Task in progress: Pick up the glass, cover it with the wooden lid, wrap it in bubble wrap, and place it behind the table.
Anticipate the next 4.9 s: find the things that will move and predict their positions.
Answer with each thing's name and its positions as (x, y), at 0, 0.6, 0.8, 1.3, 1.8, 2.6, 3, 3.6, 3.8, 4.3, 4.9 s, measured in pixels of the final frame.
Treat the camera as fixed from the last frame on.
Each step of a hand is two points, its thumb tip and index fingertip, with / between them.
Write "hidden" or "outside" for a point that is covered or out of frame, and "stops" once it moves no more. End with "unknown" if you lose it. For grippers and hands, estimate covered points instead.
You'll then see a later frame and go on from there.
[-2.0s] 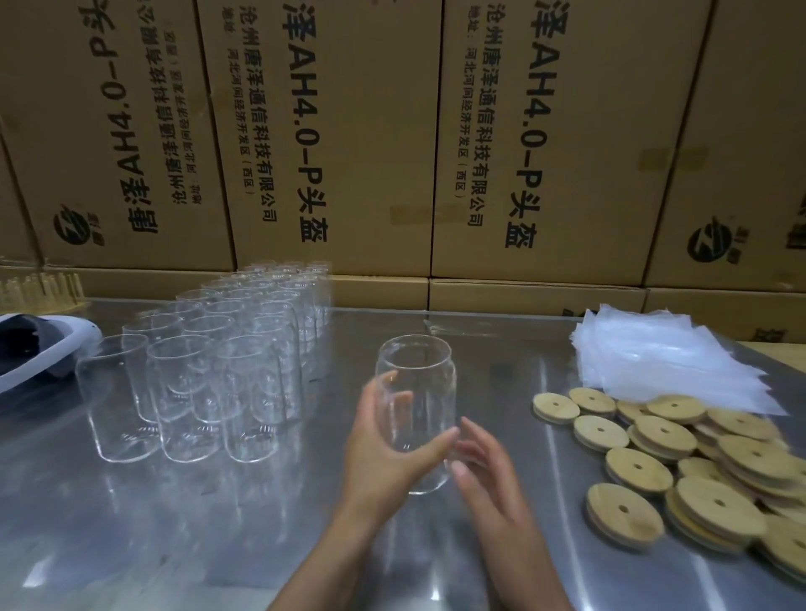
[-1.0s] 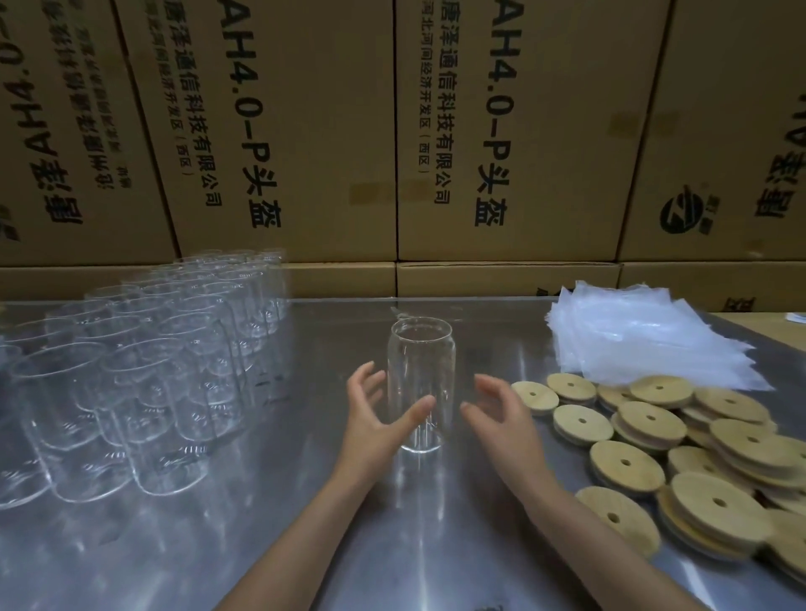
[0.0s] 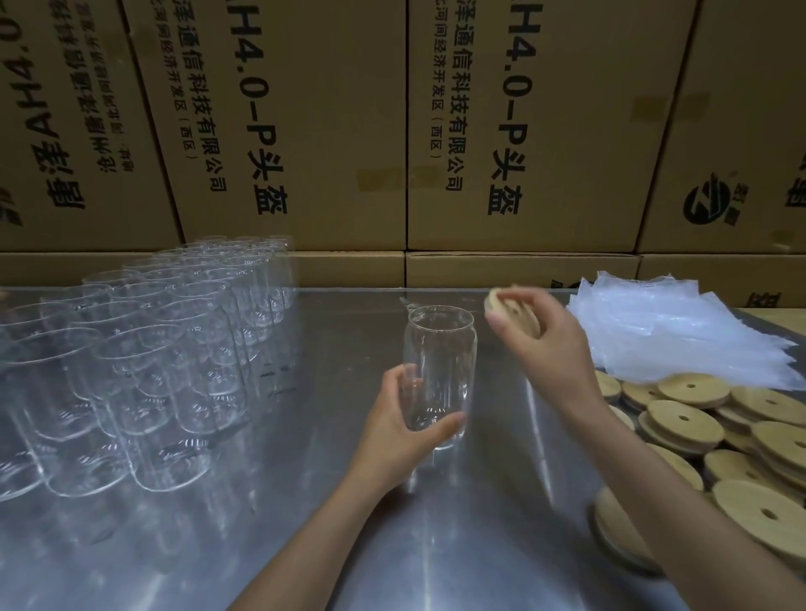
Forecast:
round wooden lid: (513, 314) (441, 314) (439, 314) (441, 319) (445, 316) stops
bubble wrap pouch: (670, 329) (670, 329) (670, 329) (670, 329) (670, 329) (656, 319) (644, 319) (582, 211) (469, 211) (408, 312) (366, 394)
left hand: (464, 421)/(422, 369) (466, 421)/(427, 376) (467, 422)/(427, 375) (467, 422)/(429, 377) (470, 421)/(427, 372) (471, 422)/(428, 368) (469, 422)/(427, 369) (469, 400)/(421, 352) (411, 356)/(355, 308) (351, 355)/(349, 315) (343, 391)/(367, 349)
right hand: (490, 309)/(496, 297) (426, 319)/(421, 307) (430, 341)/(429, 311) (426, 355)/(427, 318) (502, 306)/(493, 299) (672, 302)/(663, 327) (628, 353)/(645, 347) (627, 259)/(615, 248) (529, 267)/(512, 257) (508, 283)/(500, 272) (425, 383)/(465, 301)

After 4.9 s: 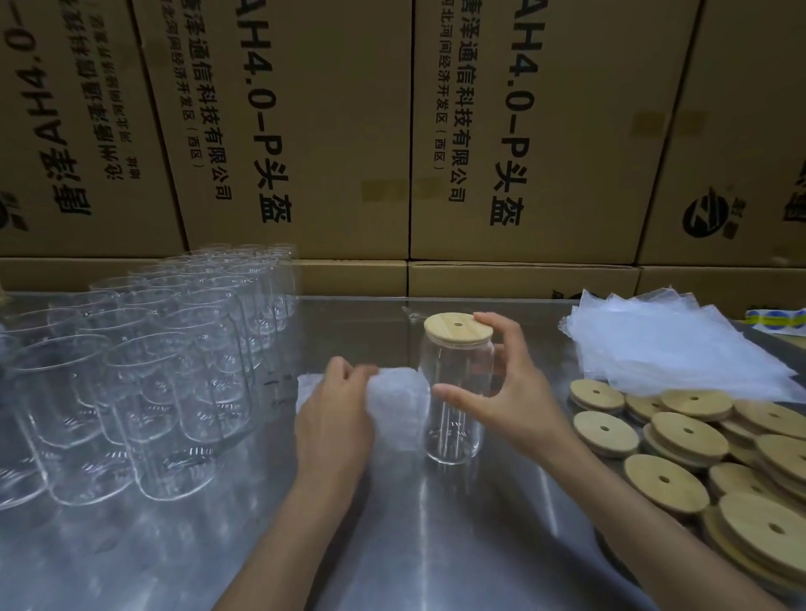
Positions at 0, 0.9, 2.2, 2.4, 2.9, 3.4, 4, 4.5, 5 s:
clear drinking glass: (456, 396) (483, 382) (467, 405) (459, 404) (451, 401) (461, 403) (463, 407) (463, 392) (464, 373)
round wooden lid: (457, 329) (551, 361) (537, 403) (528, 406) (523, 424) (529, 430) (535, 422) (535, 387) (523, 349)
bubble wrap pouch: (371, 403) (371, 406) (356, 404) (354, 404) (382, 391) (444, 398) (470, 403) (467, 390) (471, 372)
left hand: (348, 400)/(373, 359) (393, 406)/(388, 417) (388, 369)/(388, 366) (411, 371)/(415, 367) (421, 361)/(422, 331) (503, 424)/(505, 367) (411, 350)/(417, 361) (423, 372)/(423, 357) (449, 385)/(410, 367)
right hand: (432, 393)/(472, 312) (535, 353)/(519, 349) (497, 384)/(511, 373) (481, 391)/(506, 381) (487, 387)/(489, 392) (495, 385)/(468, 373) (500, 395)/(500, 401) (523, 353)/(502, 350) (436, 381)/(402, 387)

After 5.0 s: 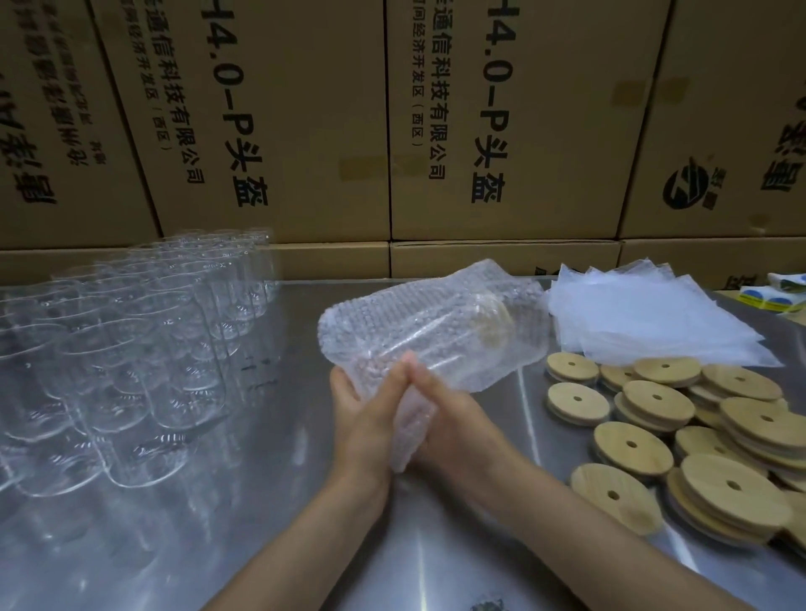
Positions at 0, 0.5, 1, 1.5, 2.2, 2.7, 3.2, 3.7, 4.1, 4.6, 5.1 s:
clear drinking glass: (435, 349) (488, 370) (447, 407) (418, 366) (404, 300) (353, 271) (342, 269) stops
round wooden lid: (492, 322) (542, 305) (445, 330) (423, 307) (415, 256) (347, 235) (339, 232) stops
bubble wrap pouch: (435, 346) (488, 361) (455, 394) (425, 358) (406, 289) (359, 261) (345, 258) stops
left hand: (416, 361)/(380, 345) (489, 422)/(473, 367) (474, 413)/(448, 331) (445, 329)/(382, 244) (403, 365)/(344, 302) (375, 292)/(356, 281) (360, 288)/(329, 274) (363, 289)/(317, 269) (355, 291)/(320, 265) (353, 290)/(321, 263) (354, 287)/(315, 267)
right hand: (401, 357)/(373, 366) (513, 299)/(495, 288) (450, 380)/(431, 315) (377, 430)/(411, 351) (372, 328)/(411, 301) (342, 301)/(371, 275) (366, 285)/(384, 276) (367, 286)/(378, 281) (364, 287)/(374, 282) stops

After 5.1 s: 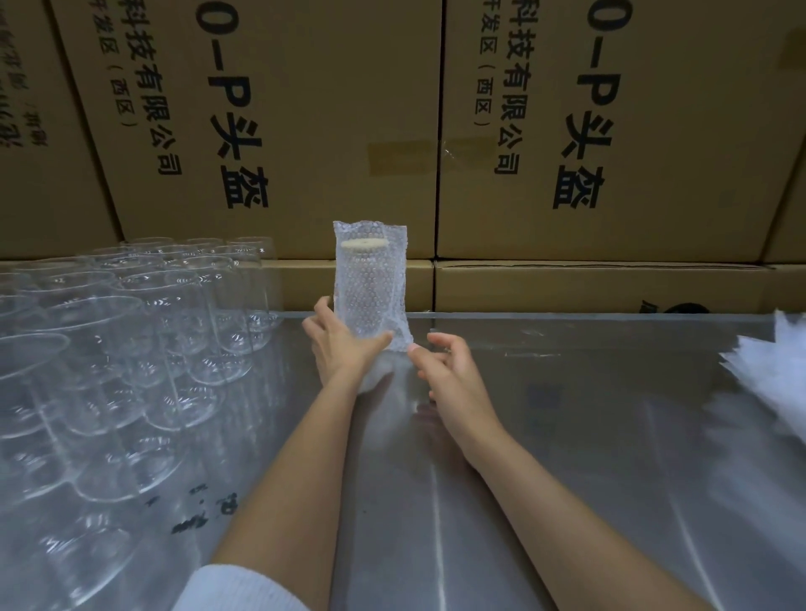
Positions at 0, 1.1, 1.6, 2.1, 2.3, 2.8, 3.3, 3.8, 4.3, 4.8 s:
clear drinking glass: (365, 300) (379, 318) stops
bubble wrap pouch: (370, 289) (383, 308) stops
left hand: (391, 332)/(331, 298) outside unknown
right hand: (410, 343)/(423, 332) outside outside outside outside unknown

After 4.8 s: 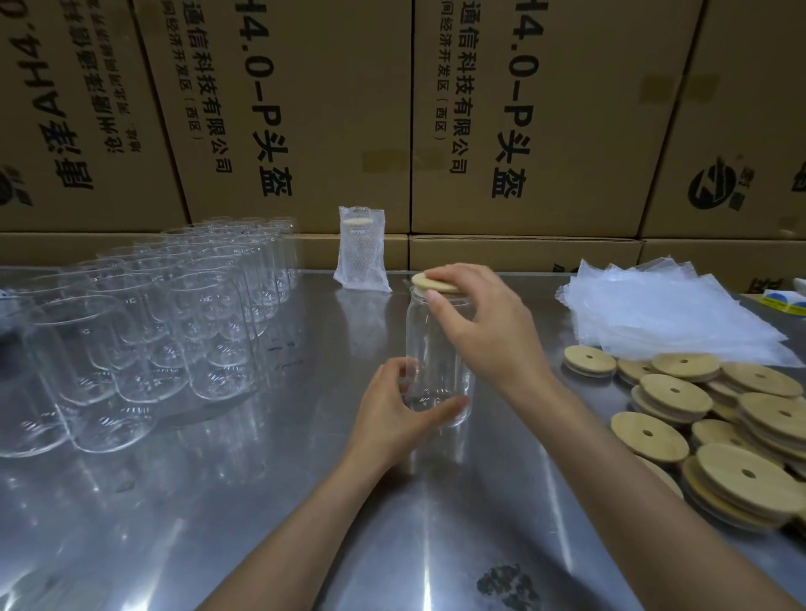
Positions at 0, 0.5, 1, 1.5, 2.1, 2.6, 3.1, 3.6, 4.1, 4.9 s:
clear drinking glass: (441, 355) (441, 360) (443, 358) (446, 357) (446, 359) (446, 359) (443, 358) (490, 355) (462, 357) (438, 373)
round wooden lid: (442, 283) (441, 295) (445, 294) (448, 294) (448, 292) (448, 292) (447, 293) (541, 315) (528, 368) (503, 387)
bubble wrap pouch: (667, 311) (667, 311) (667, 311) (666, 311) (509, 259) (395, 289) (347, 308) (341, 370) (347, 379) (395, 353)
left hand: (463, 401)/(424, 367) (464, 401)/(424, 367) (465, 402)/(426, 368) (468, 399)/(429, 367) (413, 333)/(388, 320) (385, 330)/(281, 269) (320, 331)/(316, 295) (407, 400)/(369, 417) (390, 371)/(395, 372) (482, 370)/(488, 358)
right hand: (431, 288)/(425, 269) (431, 320)/(429, 286) (503, 278)/(487, 268) (624, 344)/(619, 346) (587, 215)/(559, 192) (504, 271)/(464, 237) (425, 354)/(462, 278) (488, 342)/(537, 291) (500, 342)/(486, 339) (462, 363)/(458, 365)

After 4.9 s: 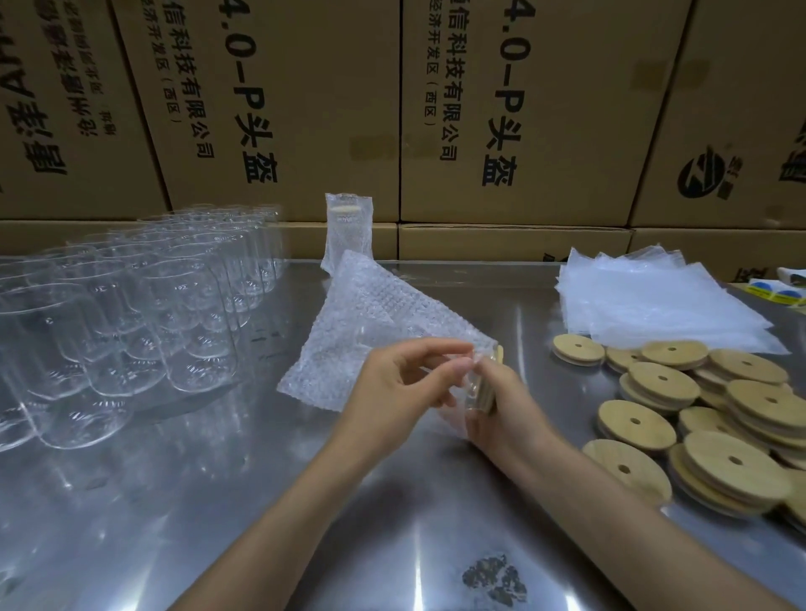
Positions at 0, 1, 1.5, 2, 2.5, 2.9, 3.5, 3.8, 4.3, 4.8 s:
clear drinking glass: (426, 363) (443, 367) (408, 320) (468, 348) (500, 362) (466, 399) (419, 361) (414, 335) (431, 272) (419, 248)
round wooden lid: (491, 377) (508, 380) (466, 284) (537, 307) (553, 296) (465, 326) (415, 295) (415, 281) (448, 231) (429, 213)
bubble wrap pouch: (378, 343) (440, 357) (408, 321) (461, 344) (498, 359) (471, 386) (424, 344) (409, 323) (427, 258) (415, 238)
left hand: (469, 360)/(476, 347) (399, 323)/(412, 332) (351, 304)/(384, 307) (445, 354)/(414, 339) (500, 406)/(490, 358) (496, 406)/(485, 328) (465, 349)/(389, 245) (430, 185)/(397, 147) (360, 310)/(340, 297) (407, 334)/(396, 324)
right hand: (450, 352)/(446, 355) (477, 334)/(448, 339) (539, 301)/(534, 305) (479, 313)/(433, 318) (540, 284)/(500, 283) (433, 376)/(441, 307) (380, 426)/(418, 334) (371, 386)/(417, 315) (398, 286)/(439, 274) (397, 257)/(432, 251)

